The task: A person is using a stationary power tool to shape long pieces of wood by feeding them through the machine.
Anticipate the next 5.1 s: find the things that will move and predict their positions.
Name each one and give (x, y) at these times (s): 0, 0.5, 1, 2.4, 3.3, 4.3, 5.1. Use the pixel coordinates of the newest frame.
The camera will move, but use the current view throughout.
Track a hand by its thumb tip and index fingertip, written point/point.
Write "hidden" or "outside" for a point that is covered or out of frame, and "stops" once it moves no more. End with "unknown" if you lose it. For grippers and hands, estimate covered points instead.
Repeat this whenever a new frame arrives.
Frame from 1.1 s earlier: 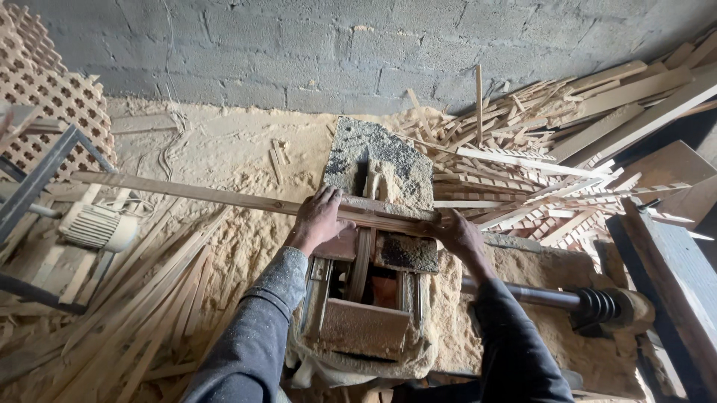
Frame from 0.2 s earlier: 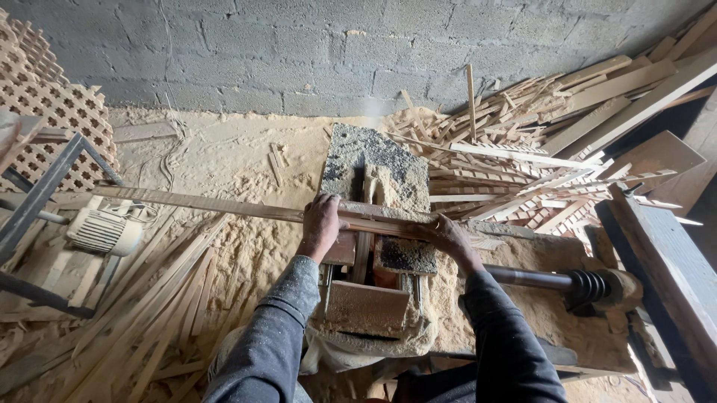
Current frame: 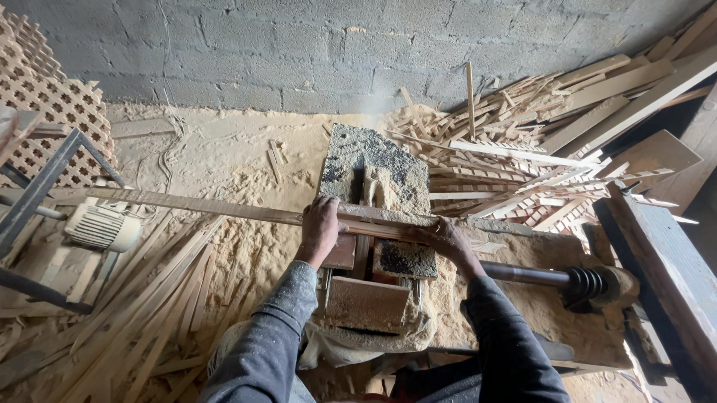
long wooden strip: (295, 218) (288, 224) (328, 198) (324, 227) (353, 212) (353, 245) (384, 210)
sliding saw carriage with wooden fence: (376, 240) (375, 250) (376, 215) (377, 246) (376, 226) (377, 260) (375, 219)
left hand: (348, 228)/(339, 203) (347, 234)/(337, 205) (349, 206)/(341, 178) (348, 234)/(337, 203) (347, 216)/(338, 189) (345, 248)/(335, 218) (345, 208)/(339, 180)
right hand: (410, 233)/(427, 233) (415, 236)/(433, 238) (427, 210)/(446, 202) (416, 234)/(429, 232) (413, 217)/(424, 218) (418, 250)/(431, 250) (425, 210)/(439, 201)

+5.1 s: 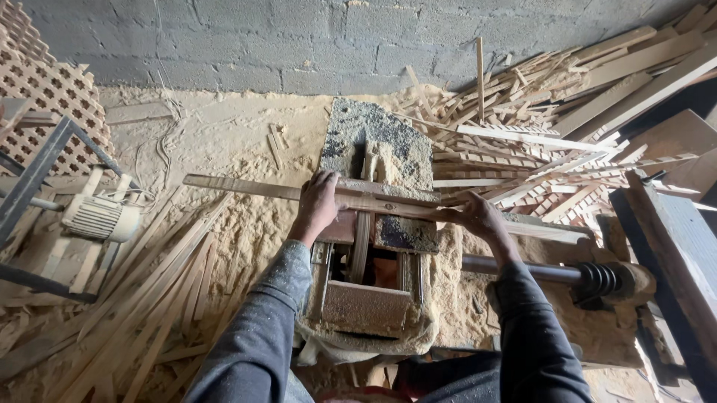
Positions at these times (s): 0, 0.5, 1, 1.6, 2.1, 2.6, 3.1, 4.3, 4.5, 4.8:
long wooden strip: (387, 207) (387, 219) (385, 239) (388, 210) (409, 211) (413, 226) (414, 255) (436, 225) (436, 231) (437, 241)
sliding saw carriage with wooden fence: (376, 217) (377, 229) (377, 251) (376, 220) (377, 217) (377, 233) (377, 263) (377, 225) (376, 231) (376, 242)
left hand: (346, 204)/(339, 175) (346, 216)/(339, 188) (345, 239)/(336, 210) (348, 210)/(337, 180) (345, 205)/(338, 178) (345, 219)/(338, 190) (341, 248)/(334, 216) (344, 215)/(337, 184) (344, 220)/(337, 190) (344, 231)/(337, 201)
right hand: (430, 210)/(446, 199) (402, 224)/(423, 225) (419, 246)/(431, 243) (416, 213)/(431, 209) (413, 213)/(428, 205) (412, 227)/(432, 225) (415, 253)/(432, 254) (407, 218)/(431, 217) (407, 227)/(431, 225) (413, 237)/(434, 236)

